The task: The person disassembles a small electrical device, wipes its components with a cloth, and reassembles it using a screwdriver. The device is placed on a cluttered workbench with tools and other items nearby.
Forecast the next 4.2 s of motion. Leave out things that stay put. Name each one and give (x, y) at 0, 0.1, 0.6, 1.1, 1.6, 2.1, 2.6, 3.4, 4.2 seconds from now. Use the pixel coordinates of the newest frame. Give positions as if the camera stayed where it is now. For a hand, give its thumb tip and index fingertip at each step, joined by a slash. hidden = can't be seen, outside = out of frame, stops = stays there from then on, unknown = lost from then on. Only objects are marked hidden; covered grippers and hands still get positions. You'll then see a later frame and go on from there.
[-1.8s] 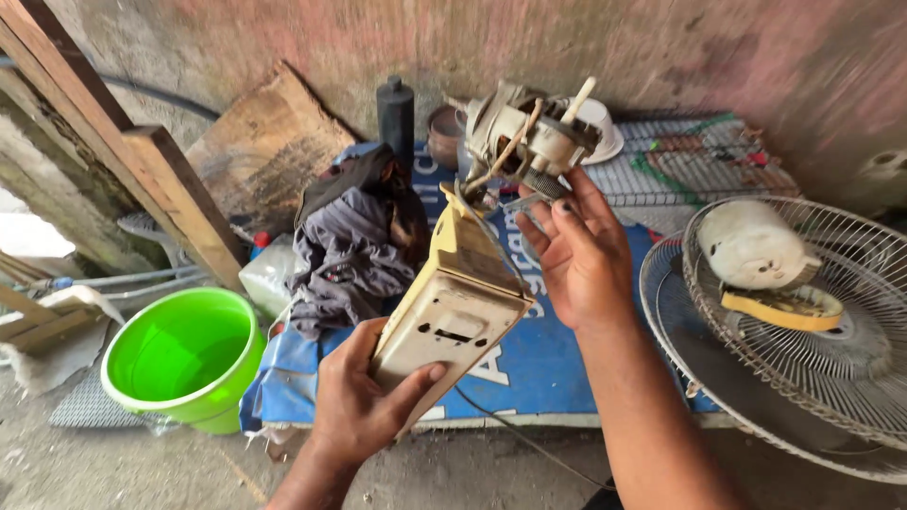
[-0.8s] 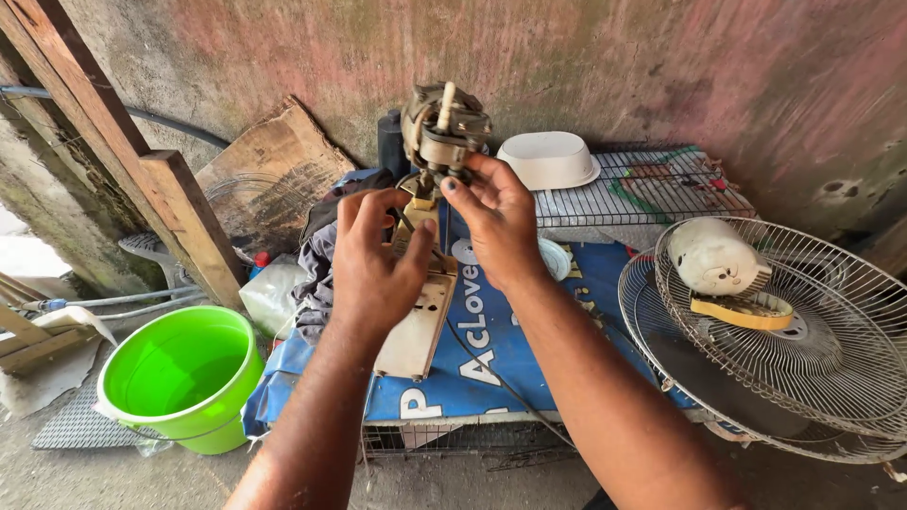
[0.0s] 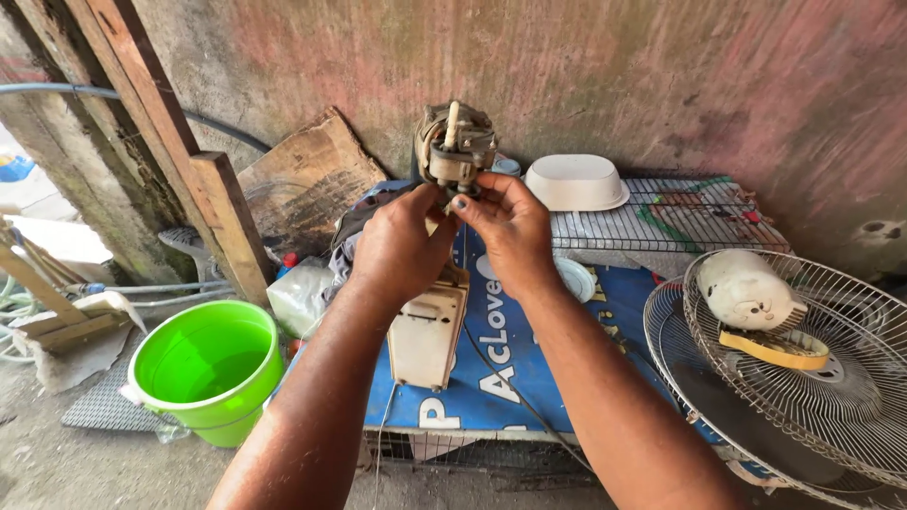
cream wall fan base with exposed motor and cord: (442, 248) (443, 255) (438, 258) (437, 258) (435, 258) (425, 261) (419, 265) (426, 262) (414, 266)
left hand: (452, 221)/(438, 202) (451, 215)/(442, 198) (441, 192)/(446, 194) (435, 192)/(444, 198) (432, 194)/(442, 198) (426, 198)/(431, 203) (416, 203)/(419, 203) (405, 257)/(392, 222) (372, 255)/(374, 243)
right hand: (462, 199)/(470, 178) (464, 201)/(470, 179) (462, 208)/(474, 185) (465, 210)/(476, 188) (461, 211)/(472, 189) (447, 216)/(461, 190) (436, 222)/(456, 197) (461, 228)/(468, 193) (463, 247)/(470, 209)

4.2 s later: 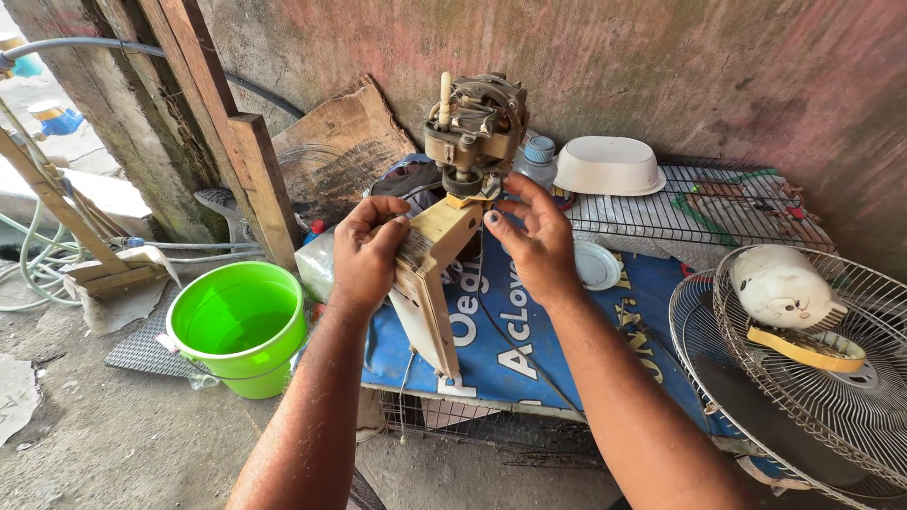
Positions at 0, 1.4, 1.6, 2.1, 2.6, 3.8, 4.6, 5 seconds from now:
cream wall fan base with exposed motor and cord: (442, 235) (450, 233) (446, 232) (438, 233) (457, 238) (484, 213) (627, 152) (733, 151)
left hand: (401, 221)/(404, 210) (416, 226)/(412, 225) (410, 225)/(407, 224) (395, 225)/(396, 220) (414, 226)/(410, 222) (458, 246)/(399, 221) (407, 369)/(401, 381) (488, 363)/(482, 360)
right hand: (493, 219)/(503, 181) (484, 205)/(501, 179) (498, 227)/(505, 200) (456, 363)/(459, 323) (436, 310)/(488, 236) (516, 182)/(472, 192) (694, 106)/(646, 108) (888, 56)/(800, 68)

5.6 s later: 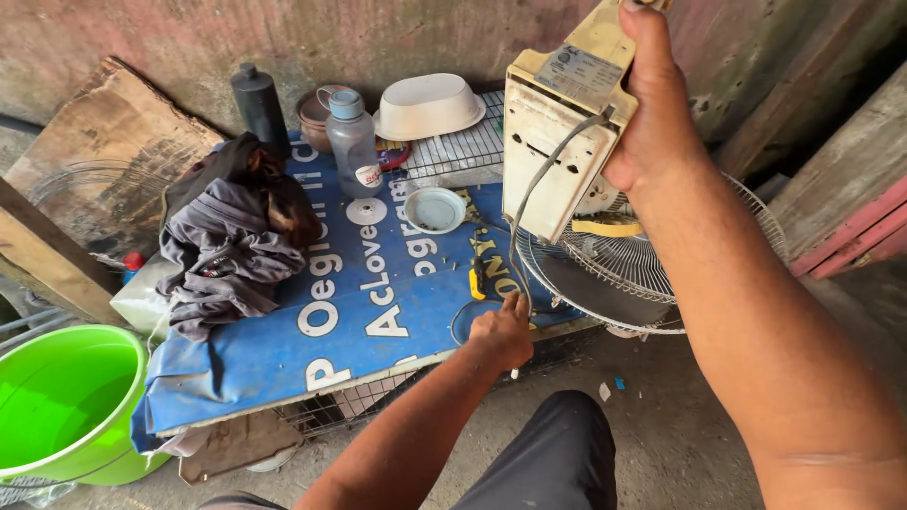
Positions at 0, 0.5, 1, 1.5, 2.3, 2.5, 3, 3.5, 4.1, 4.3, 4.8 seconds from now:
cream wall fan base with exposed motor and cord: (578, 92) (594, 88) (561, 83) (433, 138) (352, 248) (352, 259) (346, 272) (338, 255) (324, 271) (327, 271) (333, 269)
left hand: (517, 336)/(519, 297) (491, 260)/(477, 264) (370, 102)/(368, 130) (197, 210)/(193, 243) (285, 344)/(280, 333) (286, 347)/(280, 336) (271, 368)/(272, 321) (334, 344)/(301, 307) (335, 350)/(276, 314) (340, 356)/(280, 314) (348, 392)/(322, 364)
right hand: (636, 8)/(579, 22) (655, 4)/(598, 21) outside/(572, 4) (437, 101)/(416, 115) (340, 275)/(335, 234) (341, 291)/(338, 256) (351, 303)/(333, 262) (342, 281)/(344, 257) (330, 285)/(330, 255) stops

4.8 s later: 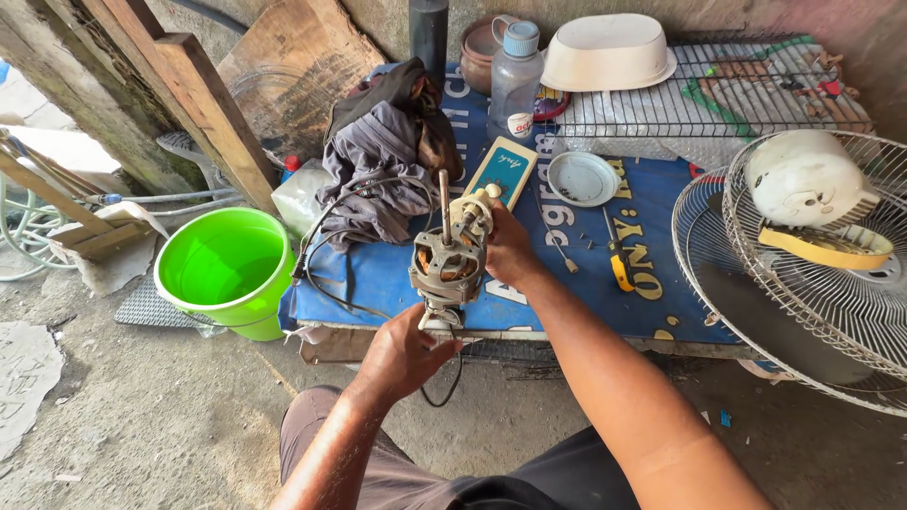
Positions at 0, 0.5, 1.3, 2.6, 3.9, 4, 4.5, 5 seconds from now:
cream wall fan base with exposed motor and cord: (469, 221) (480, 235) (536, 240) (457, 234) (411, 192) (413, 191) (414, 190) (469, 111)
left hand: (460, 345)/(440, 310) (455, 315)/(420, 264) (446, 212)/(498, 217) (416, 167)/(401, 105) (388, 83)/(380, 48) (391, 82)/(380, 49) (417, 102)/(382, 47) (497, 148)/outside
right hand: (456, 239)/(467, 208) (501, 251)/(485, 233) (572, 234)/(536, 203) (583, 289)/(555, 277) (583, 289)/(577, 281) (582, 289)/(576, 281) (584, 291)/(578, 283) (590, 288)/(582, 281)

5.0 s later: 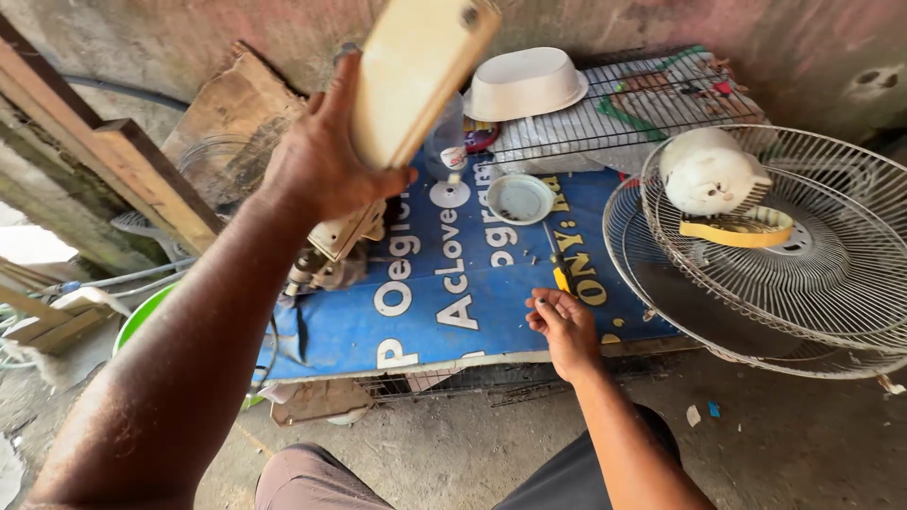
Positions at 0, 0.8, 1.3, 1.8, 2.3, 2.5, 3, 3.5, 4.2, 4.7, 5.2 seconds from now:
cream wall fan base with exposed motor and cord: (371, 156) (345, 139) (353, 205) (356, 263) (359, 263) (357, 266) stops
yellow and black screwdriver: (558, 271) (558, 271) (558, 271) (558, 271) (557, 265) (575, 276) (537, 380) (512, 393) (515, 390) (513, 389) (523, 387)
left hand: (404, 185)/(341, 55) (405, 139)/(359, 3) (402, 243)/(415, 159) (415, 292)/(459, 259) (463, 299)/(458, 250) (490, 293)/(467, 257) (494, 318)/(467, 272) (506, 318)/(475, 268) (514, 311)/(477, 272) stops
right hand: (539, 301)/(532, 295) (544, 298)/(539, 294) (544, 299)/(539, 295) (546, 296)/(542, 292) (559, 278)/(572, 262) (588, 279)/(579, 283) (537, 400)/(528, 380) (510, 419)/(506, 403) (522, 407)/(505, 396) (510, 412)/(513, 400) (536, 384)/(506, 384)

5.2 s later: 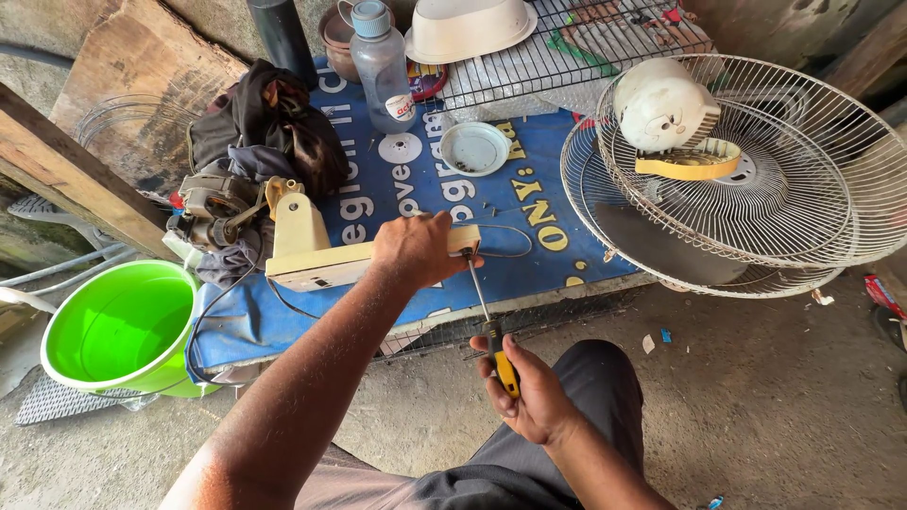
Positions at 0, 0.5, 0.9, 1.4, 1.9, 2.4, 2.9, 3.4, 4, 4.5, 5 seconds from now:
yellow and black screwdriver: (497, 347) (499, 333) (499, 340) (503, 337) (504, 339) (498, 337) (490, 336) (495, 327) (495, 331) (499, 331) (488, 335)
left hand: (484, 269)/(440, 236) (489, 268)/(448, 239) (489, 270)/(449, 238) (484, 269)/(449, 235) (480, 271)/(453, 232) (477, 262)/(459, 236) (473, 240)/(457, 208) (479, 235)/(464, 212) (479, 237)/(465, 211) (476, 236)/(462, 212) (475, 247)/(460, 207)
right hand: (511, 342)/(480, 346) (493, 338)/(485, 341) (504, 329)/(492, 336) (508, 321)/(487, 330) (505, 319)/(488, 318) (501, 318)/(482, 308) (489, 315)/(476, 299) (502, 320)/(491, 301) (509, 329)/(490, 324) (507, 316)/(488, 322) (499, 324)/(479, 329)

